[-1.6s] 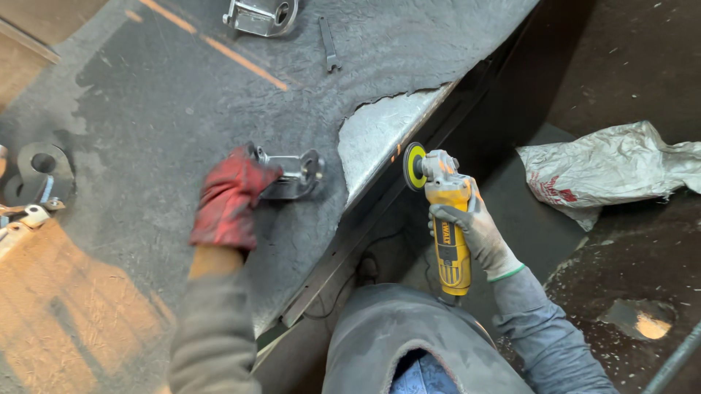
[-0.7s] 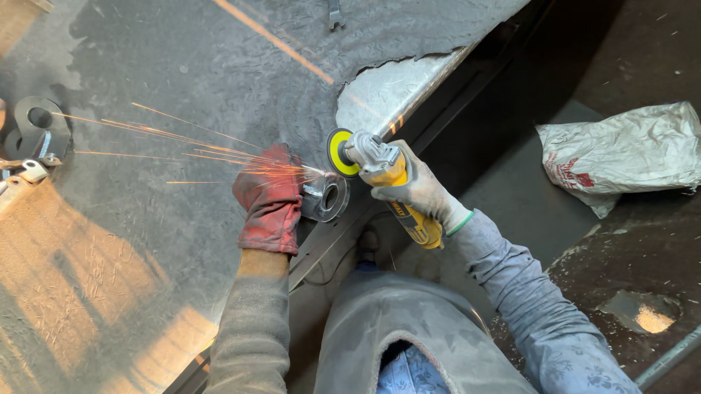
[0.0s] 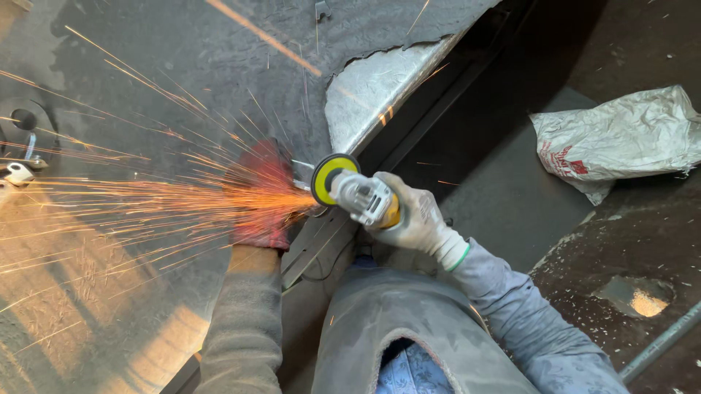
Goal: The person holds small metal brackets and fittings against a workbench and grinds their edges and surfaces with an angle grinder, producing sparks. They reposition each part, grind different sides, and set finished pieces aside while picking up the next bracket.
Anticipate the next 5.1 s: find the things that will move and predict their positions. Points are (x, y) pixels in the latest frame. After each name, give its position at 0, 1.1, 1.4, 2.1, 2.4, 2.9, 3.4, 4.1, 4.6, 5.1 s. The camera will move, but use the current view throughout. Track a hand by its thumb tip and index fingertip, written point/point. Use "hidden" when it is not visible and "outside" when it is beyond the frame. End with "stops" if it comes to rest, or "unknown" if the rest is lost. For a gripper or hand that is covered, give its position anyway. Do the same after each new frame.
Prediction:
yellow angle grinder: (375, 204) (402, 215) (403, 196) (395, 214) (395, 214) (397, 210) (402, 199) (451, 210) (408, 145) (327, 87)
bent steel bracket with ring hole: (303, 184) (309, 177) (307, 178) (313, 176) (314, 174) (313, 175) (313, 175) (296, 180) (263, 155) (262, 132)
left hand: (286, 156)/(279, 157) (287, 184)/(276, 184) (287, 184)/(277, 182) (285, 179)/(273, 177) (285, 177)/(273, 174) (285, 173)/(271, 169) (286, 175)/(270, 170) (284, 233)/(260, 183) (249, 166)/(235, 147) (262, 161)/(220, 124)
right hand: (367, 226)/(377, 174) (388, 232)/(390, 191) (384, 208)/(385, 171) (383, 230)/(387, 190) (381, 230)/(386, 191) (385, 227)/(389, 189) (388, 212)/(392, 177) (442, 214)/(450, 182) (398, 153)/(408, 122) (306, 95)/(314, 62)

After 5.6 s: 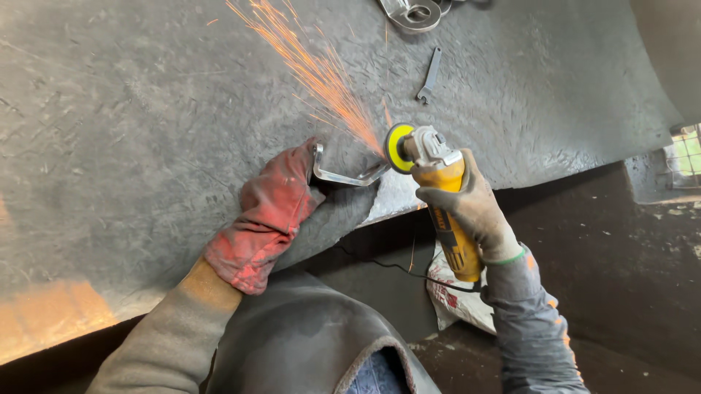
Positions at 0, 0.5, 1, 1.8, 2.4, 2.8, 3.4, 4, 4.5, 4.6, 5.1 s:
yellow angle grinder: (442, 195) (432, 203) (438, 206) (436, 203) (392, 194) (422, 194) (426, 208) (384, 208) (388, 199) (393, 202) (383, 200)
bent steel bracket with ring hole: (346, 177) (339, 177) (337, 178) (336, 175) (321, 165) (330, 171) (332, 174) (316, 160) stops
left hand: (312, 186)/(312, 132) (315, 186)/(313, 134) (314, 185)/(313, 137) (314, 181)/(315, 139) (314, 177)/(316, 141) (313, 179)/(316, 147) (311, 175)/(313, 148) (305, 171)/(308, 150) (306, 168)/(308, 152) (305, 170)/(309, 150) (308, 164)/(311, 151)
right hand: (423, 193)/(438, 166) (413, 221)/(429, 171) (420, 228)/(432, 178) (420, 231)/(431, 178) (376, 230)/(376, 159) (410, 227)/(416, 174) (410, 241)/(418, 189) (376, 240)/(373, 177) (379, 238)/(379, 184) (379, 236)/(376, 169) (375, 236)/(371, 179)

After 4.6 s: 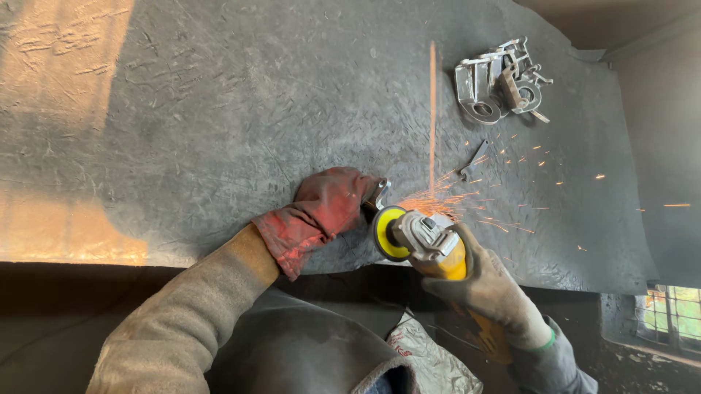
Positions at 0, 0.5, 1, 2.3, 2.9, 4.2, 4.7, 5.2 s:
yellow angle grinder: (440, 256) (434, 251) (432, 240) (424, 253) (467, 346) (445, 385) (414, 322) (393, 303)
bent steel bracket with ring hole: (379, 195) (379, 193) (380, 188) (380, 193) (403, 215) (358, 206) (340, 217) (334, 210)
left hand: (365, 199)/(374, 184) (370, 195)/(376, 185) (369, 195)/(381, 179) (364, 214)/(377, 196) (368, 222)/(383, 206) (340, 212)/(317, 174) (321, 227)/(308, 213) (312, 222)/(295, 212)
right hand: (421, 280)/(432, 223) (417, 280)/(427, 229) (415, 275)/(426, 224) (415, 283)/(423, 231) (461, 333)/(472, 313) (454, 383)/(444, 361) (389, 334)/(420, 301) (370, 314)/(401, 285)

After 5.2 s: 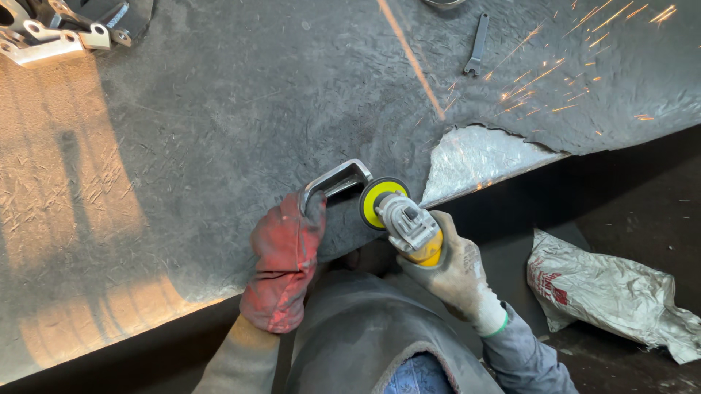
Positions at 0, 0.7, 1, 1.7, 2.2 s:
yellow angle grinder: (418, 239) (418, 223) (411, 211) (428, 195) (385, 169)
bent steel bracket with ring hole: (335, 183) (334, 173) (331, 171) (314, 203) (313, 204)
left hand: (320, 203)/(304, 203) (319, 188)/(298, 192) (318, 187)/(299, 188) (273, 153)/(253, 156) (290, 173)/(265, 176)
right hand: (399, 258)/(420, 218) (395, 243)/(418, 202) (393, 233)/(416, 191) (407, 208)/(421, 172) (374, 196)/(381, 155)

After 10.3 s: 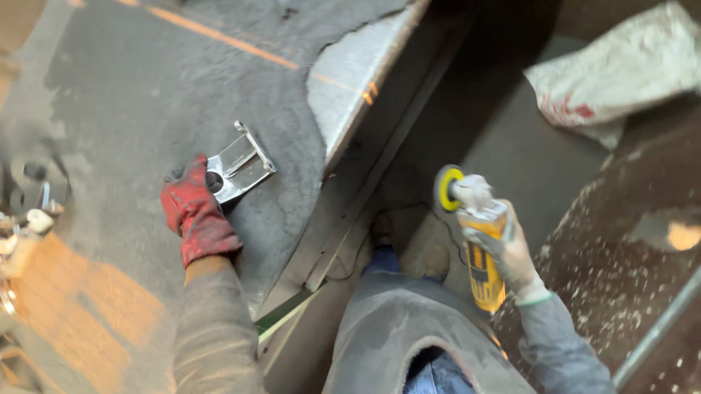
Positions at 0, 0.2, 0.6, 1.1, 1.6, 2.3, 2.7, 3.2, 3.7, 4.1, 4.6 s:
yellow angle grinder: (481, 232) (492, 227) (427, 200) (286, 231) (324, 196) (371, 222) (287, 216) (292, 176) (345, 212) (361, 215) (338, 204)
bent steel bracket with ring hole: hidden hidden (273, 217) (256, 218) (268, 217) (269, 202) (259, 207) (257, 206) (242, 199) (233, 176) (251, 201)
right hand: (467, 233)/(479, 208) (481, 225)/(490, 201) (416, 214)/(413, 176) (293, 263)/(281, 218) (329, 232)/(315, 192) (364, 239)/(353, 204) (296, 245)/(275, 197) (300, 213)/(283, 175) (339, 238)/(324, 202) (348, 225)/(343, 198) (325, 194)/(321, 191)

